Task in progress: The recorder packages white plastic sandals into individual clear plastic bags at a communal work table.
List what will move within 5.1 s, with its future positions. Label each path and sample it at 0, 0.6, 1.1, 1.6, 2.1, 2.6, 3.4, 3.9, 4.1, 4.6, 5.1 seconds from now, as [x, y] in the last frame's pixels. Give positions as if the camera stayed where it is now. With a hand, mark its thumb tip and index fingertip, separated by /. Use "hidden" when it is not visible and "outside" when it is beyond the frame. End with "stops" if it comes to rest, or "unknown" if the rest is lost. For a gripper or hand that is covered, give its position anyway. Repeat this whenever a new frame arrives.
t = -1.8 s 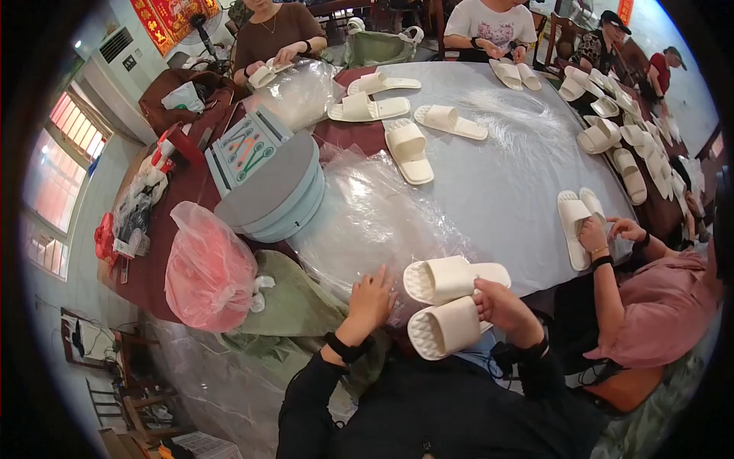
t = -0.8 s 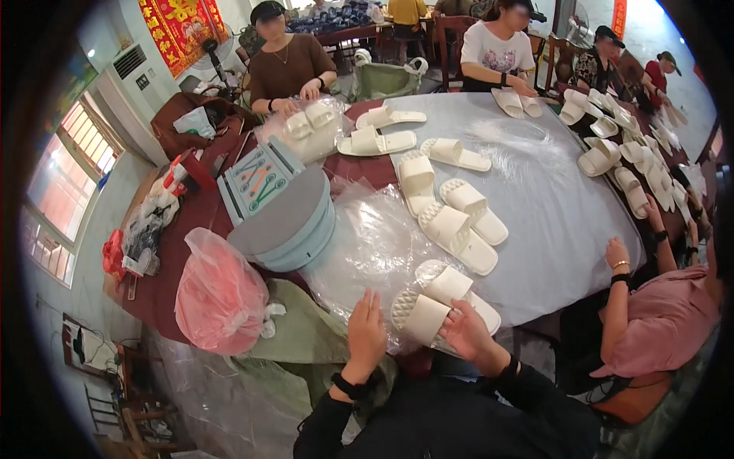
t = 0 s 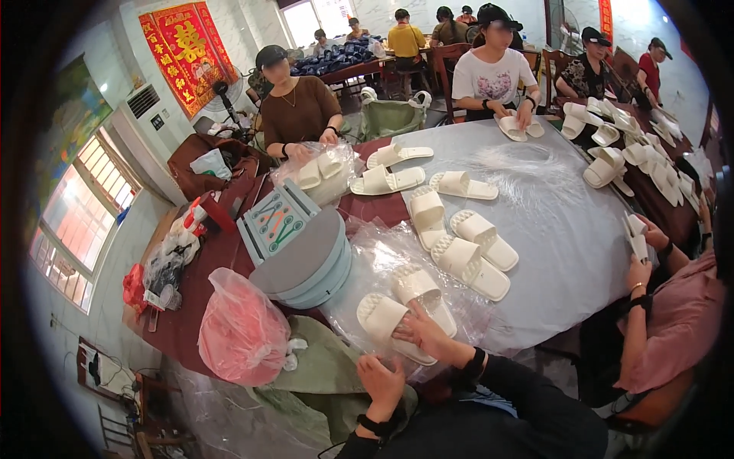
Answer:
pair of white sandals: [405, 314] [391, 312] [383, 313] [385, 313] [388, 309] [388, 298] [314, 405] hidden hidden hidden hidden
clear plastic bag: [404, 305] [402, 307] [393, 310] [391, 315] [391, 321] [401, 303] [321, 399] hidden hidden hidden hidden
green woven sack: [321, 381] [321, 381] [321, 381] [321, 381] [321, 381] [325, 386] [333, 395] [323, 402] [336, 381] [333, 375] [333, 375]
left hand: [396, 358]/[382, 354] [385, 355]/[379, 358] [334, 339]/[328, 337] [339, 342]/[342, 335] [403, 377]/[405, 369] [343, 381]/[320, 370] [393, 432]/[382, 443] [366, 448]/[368, 443] [385, 434]/[393, 430] [399, 362]/[397, 343] [415, 355]/[411, 338]
right hand: [406, 319]/[410, 304] [404, 321]/[400, 299] [436, 344]/[430, 319] [426, 317]/[424, 301] [411, 360]/[387, 339] [437, 301]/[433, 288] [341, 395]/[333, 382] [350, 435]/[319, 415] [352, 401]/[340, 389] [474, 254]/[484, 243] [463, 254]/[476, 236]

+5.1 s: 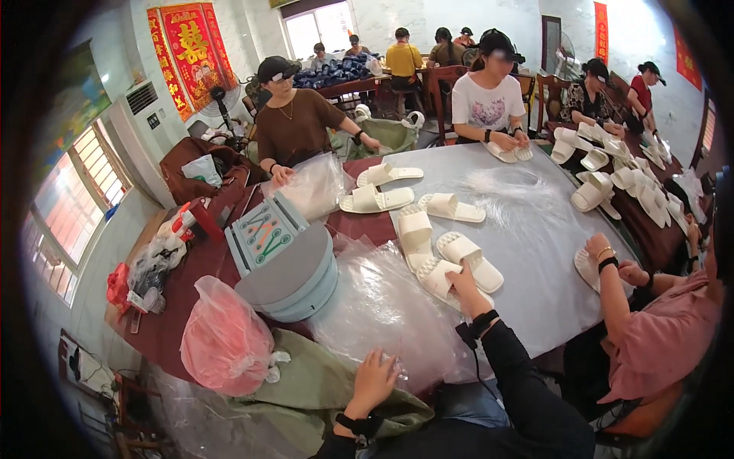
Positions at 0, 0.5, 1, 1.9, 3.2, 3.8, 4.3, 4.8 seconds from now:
pair of white sandals: [461, 273] [461, 274] [444, 337] [433, 360] [392, 330] [398, 339] [399, 326] [403, 321]
left hand: [397, 372]/[394, 355] [398, 374]/[391, 353] [393, 368]/[390, 356] [384, 353]/[383, 341] [366, 361]/[347, 344] [356, 364]/[341, 348] [360, 358]/[345, 345] [348, 332]/[332, 317]
right hand: [447, 274]/[461, 256] [453, 270]/[453, 259] [460, 317]/[453, 320] [443, 352]/[433, 353] [390, 326]/[385, 321] [399, 332]/[394, 326] [404, 320]/[400, 313] [404, 315]/[404, 307]

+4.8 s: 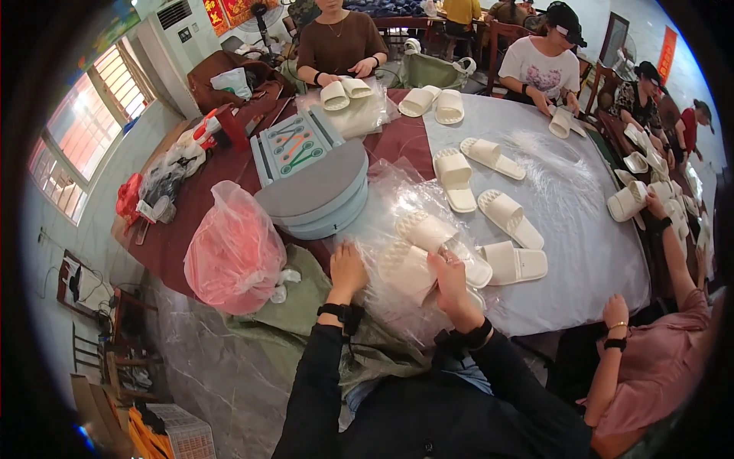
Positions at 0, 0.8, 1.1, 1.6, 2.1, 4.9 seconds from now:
pair of white sandals: [430, 259] [464, 265] [500, 278] [439, 284] [434, 274] [290, 356]
clear plastic bag: [407, 258] [416, 259] [425, 256] [415, 259] [420, 260] [308, 360]
left hand: [363, 262]/[350, 243] [368, 259]/[348, 238] [381, 260]/[363, 243] [415, 283]/[404, 269] [416, 295]/[409, 279] [313, 401]/[302, 401]
right hand: [429, 255]/[429, 246] [473, 265]/[466, 255] [509, 280]/[504, 273] [448, 271]/[438, 263] [427, 262]/[435, 249] [336, 370]/[307, 365]

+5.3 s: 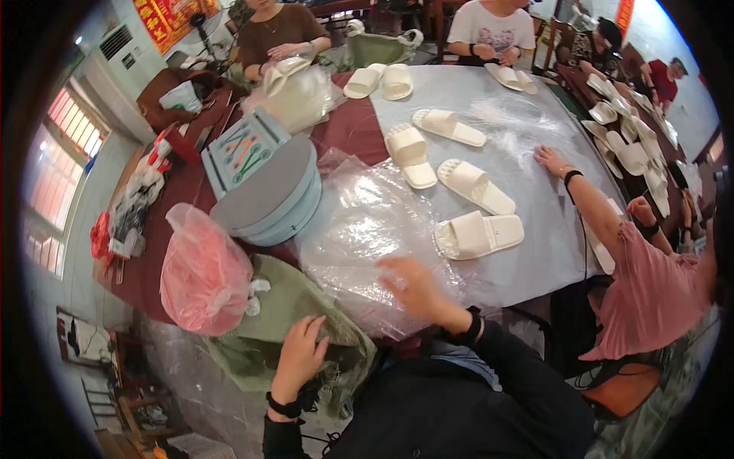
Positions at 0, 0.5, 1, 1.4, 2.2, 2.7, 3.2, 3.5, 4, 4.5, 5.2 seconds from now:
pair of white sandals: [477, 211] [477, 211] [470, 208] [465, 250] [434, 296] [426, 299] [431, 295] [435, 297] [447, 296] [417, 278] [384, 256]
green woven sack: [292, 327] [277, 330] stops
left hand: [328, 343]/[323, 324] [374, 300]/[372, 268] [376, 339]/[372, 312] [382, 320]/[368, 294] [386, 313]/[366, 288] [375, 296]/[360, 285] [341, 291]/[343, 284] [334, 297]/[329, 283] [368, 299]/[365, 272] [375, 306]/[370, 284] [387, 320]/[395, 295]
right hand: [385, 284]/[381, 266] [464, 221]/[486, 199] [469, 198]/[470, 189] [496, 237]/[483, 231] [451, 281]/[441, 285] [450, 283]/[432, 286] [447, 283]/[435, 282] [456, 282]/[444, 283] [473, 272]/[456, 272] [429, 265]/[410, 264] [377, 263]/[378, 250]

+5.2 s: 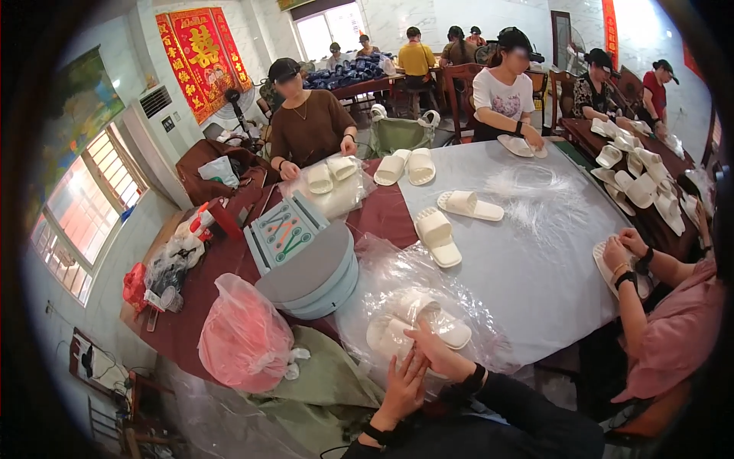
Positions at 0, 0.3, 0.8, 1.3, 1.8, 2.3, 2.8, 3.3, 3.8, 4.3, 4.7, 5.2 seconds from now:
pair of white sandals: [417, 326] [419, 324] [405, 329] [401, 329] [392, 325] [386, 321] [385, 313] [379, 314] [374, 311] [374, 305] [373, 298] [397, 335]
clear plastic bag: [419, 318] [420, 322] [415, 321] [413, 322] [408, 323] [409, 320] [401, 316] [390, 320] [384, 322] [378, 317] [377, 313] [405, 348]
left hand: [421, 383]/[428, 359] [419, 381]/[407, 365] [402, 367]/[381, 356] [396, 366]/[387, 362] [388, 372]/[384, 368] [382, 369]/[374, 367] [377, 371]/[370, 370] [354, 363]/[344, 360] [382, 362]/[378, 348] [390, 366]/[382, 355] [409, 369]/[396, 352] [365, 392]/[409, 365]
right hand: [411, 332]/[411, 322] [415, 330]/[415, 318] [413, 363]/[405, 330] [444, 368]/[428, 352] [414, 360]/[398, 347] [439, 355]/[422, 337] [424, 339]/[415, 323] [442, 327]/[439, 303] [406, 369]/[396, 335] [397, 346]/[391, 337] [389, 324]/[383, 314] [412, 355]/[407, 344]

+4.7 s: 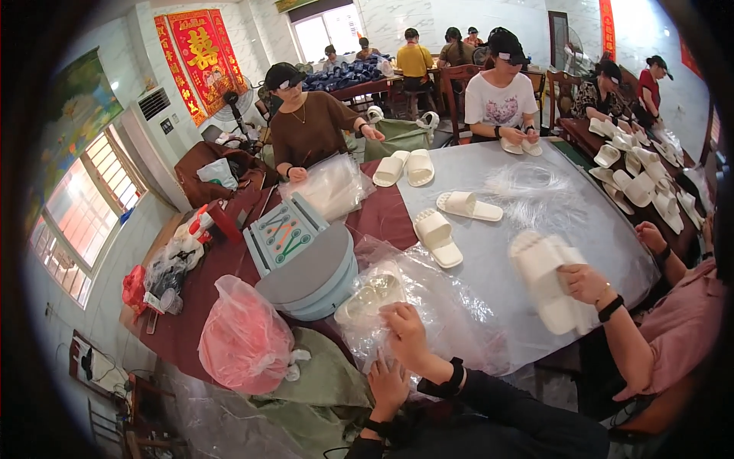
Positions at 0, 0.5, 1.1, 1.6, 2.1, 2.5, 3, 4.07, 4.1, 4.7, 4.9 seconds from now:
pair of white sandals: [372, 301] [397, 337] [295, 348] [333, 375] [323, 401] [319, 416] [357, 448] hidden hidden hidden hidden
clear plastic bag: [376, 316] [403, 349] [323, 369] [352, 372] [338, 399] [327, 420] [359, 445] hidden hidden hidden hidden
green woven sack: [321, 384] [321, 384] [321, 384] [321, 384] [317, 404] [318, 406] [317, 412] [328, 422] [328, 421] [328, 407] [335, 399]
left hand: [408, 371]/[396, 354] [366, 394]/[409, 366] [330, 384]/[357, 355] [362, 436]/[367, 418] [369, 448]/[357, 419] outside outside outside outside [376, 412]/[375, 406] [401, 381]/[402, 371]
right hand: [388, 327]/[382, 317] [412, 356]/[407, 345] [382, 412]/[375, 404] [394, 362]/[391, 364] [367, 377]/[363, 381] [349, 417]/[340, 422] [355, 439]/[361, 437] [402, 441]/[395, 434] [403, 441]/[401, 434] [398, 429]/[390, 418] [420, 383]/[416, 374]

